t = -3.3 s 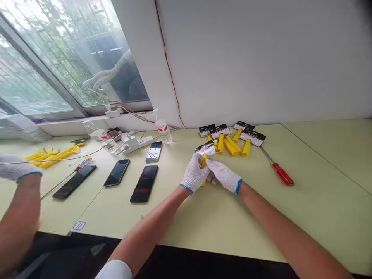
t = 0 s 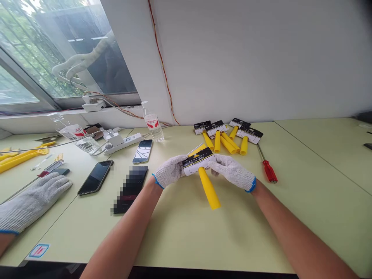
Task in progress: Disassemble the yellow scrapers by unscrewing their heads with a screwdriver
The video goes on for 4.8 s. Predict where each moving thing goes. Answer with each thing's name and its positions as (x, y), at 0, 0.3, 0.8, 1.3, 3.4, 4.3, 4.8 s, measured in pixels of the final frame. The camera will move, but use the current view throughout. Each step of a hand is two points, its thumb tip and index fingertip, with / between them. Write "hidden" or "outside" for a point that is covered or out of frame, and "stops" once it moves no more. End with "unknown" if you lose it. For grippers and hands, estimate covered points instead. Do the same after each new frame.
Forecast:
yellow scraper: (204, 176) (203, 173) (208, 164) (204, 170) (159, 117) (193, 160) (186, 160)
black and white cardboard sleeve: (198, 161) (198, 157) (207, 153) (202, 158) (204, 146) (183, 132) (183, 132)
left hand: (189, 157)/(194, 158) (192, 150)/(194, 152) (202, 143)/(202, 144) (202, 141)/(201, 146) (144, 121)/(148, 120) (197, 150)/(198, 155) (195, 153)/(193, 155)
right hand: (207, 161)/(211, 170) (209, 159)/(212, 166) (215, 158)/(216, 165) (211, 160)/(213, 167) (209, 148)/(208, 151) (240, 158)/(250, 163) unknown

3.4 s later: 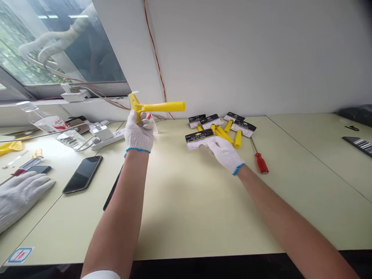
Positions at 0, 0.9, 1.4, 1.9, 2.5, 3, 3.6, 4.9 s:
yellow scraper: (152, 108) (189, 153) (181, 154) (181, 147) (182, 148) stops
black and white cardboard sleeve: (200, 139) (177, 124) stops
red-handled screwdriver: (257, 154) hidden hidden (251, 160) (219, 164) stops
left hand: (136, 112)/(140, 111) (193, 142)/(194, 148) (191, 146)/(188, 149) (188, 138)/(186, 141) (188, 150)/(187, 145) (188, 151)/(187, 144) (187, 152)/(185, 144) (187, 154)/(186, 147)
right hand: (205, 140)/(204, 144) (235, 150)/(244, 155) unknown

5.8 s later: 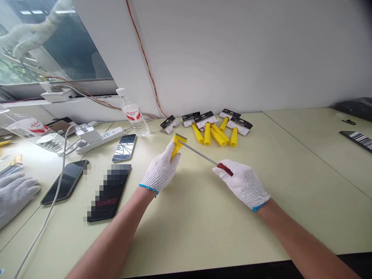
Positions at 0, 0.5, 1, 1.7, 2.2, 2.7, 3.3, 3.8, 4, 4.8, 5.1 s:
red-handled screwdriver: (216, 164) (217, 164) (215, 172) (211, 163) (209, 165) (210, 165) (209, 166) (210, 164) stops
left hand: (178, 156)/(178, 148) (176, 156)/(177, 145) (175, 155)/(177, 143) (170, 152)/(171, 137) (169, 153)/(169, 138) (170, 153)/(170, 139) (171, 153)/(171, 140) (172, 154)/(173, 143) (172, 155)/(174, 142) (173, 155)/(175, 144) (172, 155)/(175, 145)
right hand: (214, 168)/(221, 172) (216, 168)/(222, 172) (218, 169)/(223, 186) (213, 162)/(213, 179) (212, 164)/(213, 181) (212, 164)/(214, 181) (213, 163)/(215, 177) (211, 165)/(216, 175) (211, 168)/(220, 173) (212, 166)/(221, 177) (214, 166)/(220, 179)

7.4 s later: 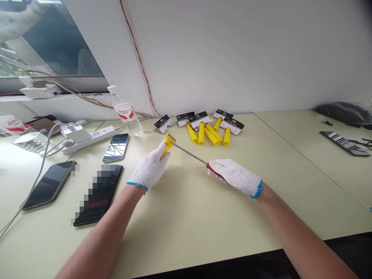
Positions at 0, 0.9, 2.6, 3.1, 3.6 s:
red-handled screwdriver: (206, 164) (206, 167) (208, 164) (203, 198) (211, 178)
right hand: (208, 163)/(212, 176) (206, 167)/(214, 177) (209, 168)/(217, 171) (201, 173)/(211, 175) (203, 183)/(213, 183)

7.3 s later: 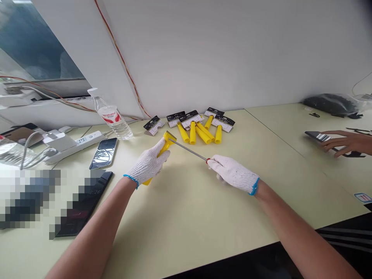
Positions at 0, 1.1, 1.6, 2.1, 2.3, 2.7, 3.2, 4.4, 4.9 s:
left hand: (170, 158)/(171, 154) (167, 161)/(170, 156) (168, 159)/(171, 147) stops
right hand: (208, 162)/(213, 171) (208, 161)/(213, 169) (212, 165)/(213, 160) (212, 164)/(215, 166) (213, 164)/(213, 160) (211, 165)/(213, 163) (210, 165)/(211, 160) stops

